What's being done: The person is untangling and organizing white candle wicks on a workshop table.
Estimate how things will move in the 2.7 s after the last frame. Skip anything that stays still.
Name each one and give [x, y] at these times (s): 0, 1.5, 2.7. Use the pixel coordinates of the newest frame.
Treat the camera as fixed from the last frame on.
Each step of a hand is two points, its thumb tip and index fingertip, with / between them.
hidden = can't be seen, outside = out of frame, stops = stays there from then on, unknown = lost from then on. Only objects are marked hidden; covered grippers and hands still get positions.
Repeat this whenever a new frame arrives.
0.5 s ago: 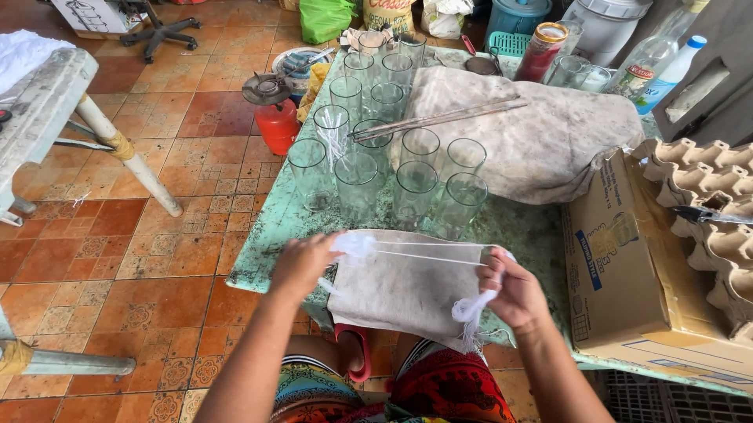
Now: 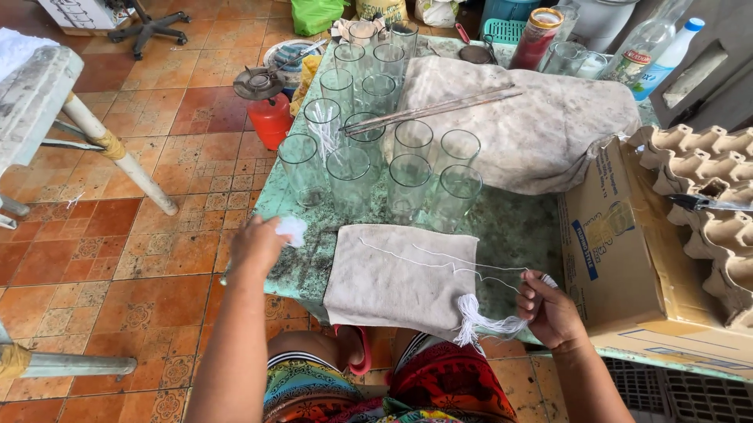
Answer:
long bundle of white wicks: [492, 320] [491, 315] [448, 278]
left hand: [286, 235]/[277, 220] [360, 239]/[358, 238] [405, 281]/[409, 274]
right hand: [529, 274]/[524, 274] [502, 279]/[505, 289] [411, 277]/[409, 275]

